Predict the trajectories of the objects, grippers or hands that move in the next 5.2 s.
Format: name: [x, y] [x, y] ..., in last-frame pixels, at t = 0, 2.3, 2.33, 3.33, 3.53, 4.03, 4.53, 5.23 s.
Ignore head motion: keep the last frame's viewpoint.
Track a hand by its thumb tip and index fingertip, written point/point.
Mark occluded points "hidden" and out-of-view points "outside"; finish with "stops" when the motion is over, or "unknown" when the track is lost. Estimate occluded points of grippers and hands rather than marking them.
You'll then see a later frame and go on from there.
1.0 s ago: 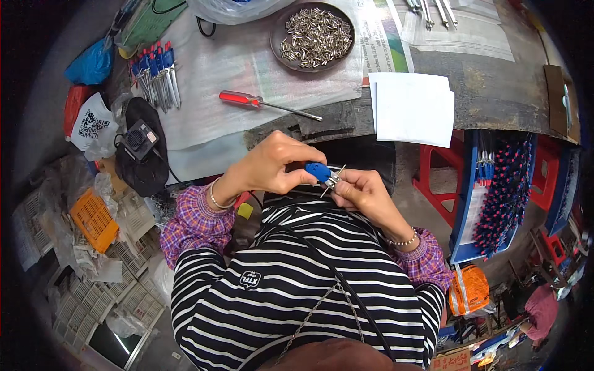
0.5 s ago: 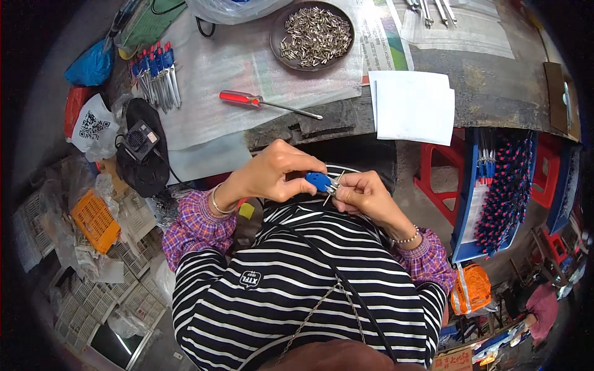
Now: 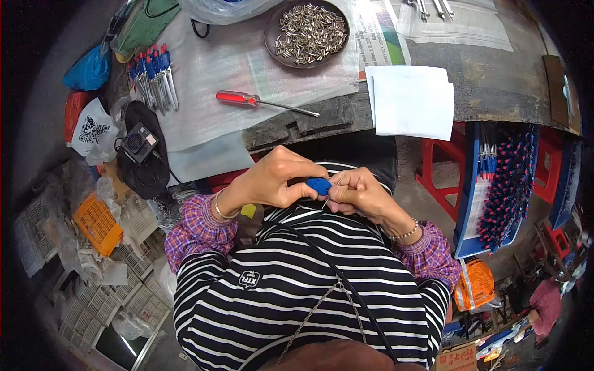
left hand: [318, 197]/[324, 180] [316, 211]/[322, 194] [317, 208]/[322, 191] [318, 200]/[324, 182] [316, 200]/[323, 183] [313, 196]/[319, 179] [318, 196]/[325, 179] [316, 199]/[324, 183]

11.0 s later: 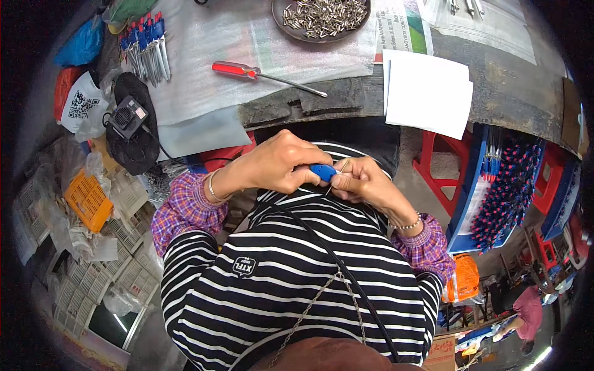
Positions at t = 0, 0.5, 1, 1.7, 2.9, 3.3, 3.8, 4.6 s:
blue compass head with red tip: [323, 172] [321, 173] [331, 153] [354, 124] [359, 128] [357, 141] [349, 150] [357, 138]
metal compass legs: [338, 173] [337, 175] [345, 162] [365, 161] [365, 153] [363, 167] [357, 175] [363, 163]
left hand: [317, 180]/[330, 165] [318, 181]/[329, 166] [319, 156]/[336, 138] [311, 21]/[316, 7] [340, 132]/[340, 123] [343, 148]/[338, 143] [336, 154]/[329, 149] [342, 141]/[342, 139]
right hand: [330, 179]/[328, 185] [328, 180]/[325, 183] [336, 164]/[332, 163] [354, 149]/[346, 135] [357, 153]/[356, 132] [355, 166]/[355, 145] [348, 175]/[350, 150] [356, 162]/[354, 143]

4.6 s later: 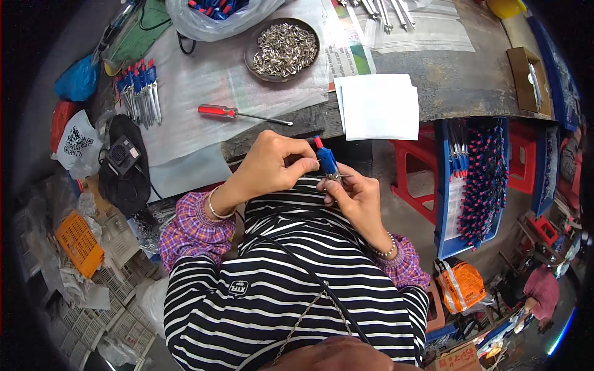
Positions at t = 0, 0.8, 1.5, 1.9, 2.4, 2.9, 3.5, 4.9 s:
blue compass head with red tip: [326, 160] [329, 160] [339, 144] [334, 147] [331, 146] [331, 145] [331, 148] [357, 136]
metal compass legs: [334, 182] [339, 193] [350, 181] [345, 183] [342, 181] [341, 181] [336, 168] [365, 171]
left hand: [312, 164]/[311, 162] [319, 158]/[316, 149] [280, 58]/[281, 51] [274, 53]/[278, 48] [271, 53]/[273, 48] [293, 97]/[297, 90] [319, 143]/[327, 136] [252, 112]/[260, 93]
right hand: [327, 182]/[323, 166] [328, 184]/[321, 169] [339, 166]/[330, 153] [336, 169]/[326, 156] [332, 167]/[323, 155] [331, 166]/[323, 154] [326, 169]/[322, 154] [357, 156]/[348, 146]

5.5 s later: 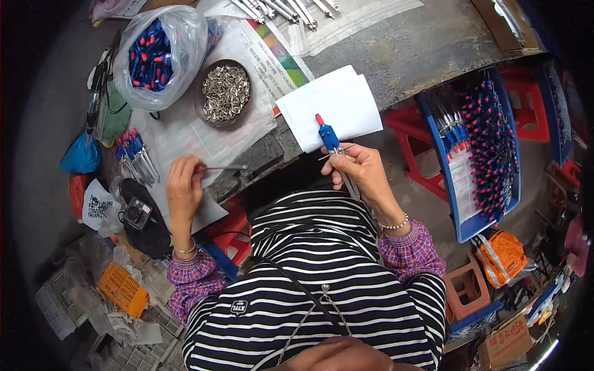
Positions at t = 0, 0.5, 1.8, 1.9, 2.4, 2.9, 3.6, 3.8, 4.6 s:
blue compass head with red tip: [328, 136] [319, 135] [314, 121] [323, 134] [324, 137] [273, 159] [146, 131] [143, 135] hidden
metal compass legs: [343, 171] [336, 169] [338, 171] [338, 173] [337, 174] [285, 181] [156, 159] [153, 159] hidden
red-handled screwdriver: [206, 168] [226, 187] [258, 176] [313, 132] [235, 144] [215, 151] stops
left hand: [195, 177]/[198, 162] [292, 161]/[292, 157] [315, 149]/[323, 141] [323, 141]/[333, 132] [221, 153]/[229, 141] [270, 185]/[269, 164] [147, 138]/[138, 125] [139, 142]/[132, 130] [135, 112]/[136, 101]
right hand: [332, 157]/[323, 151] [323, 156]/[315, 151] [323, 156]/[316, 153] [322, 156]/[315, 154] [325, 164]/[314, 151] [279, 189]/[273, 146] [298, 166]/[286, 139] [348, 94]/[338, 74] [223, 19]/[217, 15]

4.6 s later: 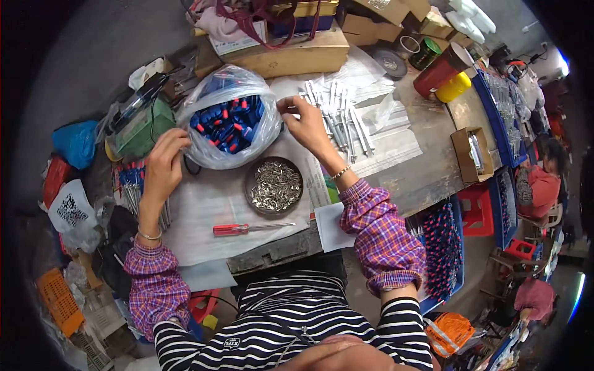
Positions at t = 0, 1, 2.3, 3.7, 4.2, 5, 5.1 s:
metal compass legs: hidden [345, 130] [312, 257] [311, 256] [311, 255] [298, 261] [298, 264]
blue compass head with red tip: hidden hidden hidden [230, 127] [290, 231] [293, 250] [291, 253]
left hand: [176, 152]/[185, 143] [199, 172]/[205, 164] [302, 237]/[305, 233] [218, 130]/[222, 116] [281, 222]/[279, 223] [286, 245]/[294, 236] [281, 258]/[295, 242]
right hand: [286, 113]/[282, 106] [347, 113]/[347, 110] [312, 257]/[299, 257] [308, 258]/[300, 258] [310, 260]/[301, 262] [300, 266]/[295, 275] [300, 269]/[294, 277]

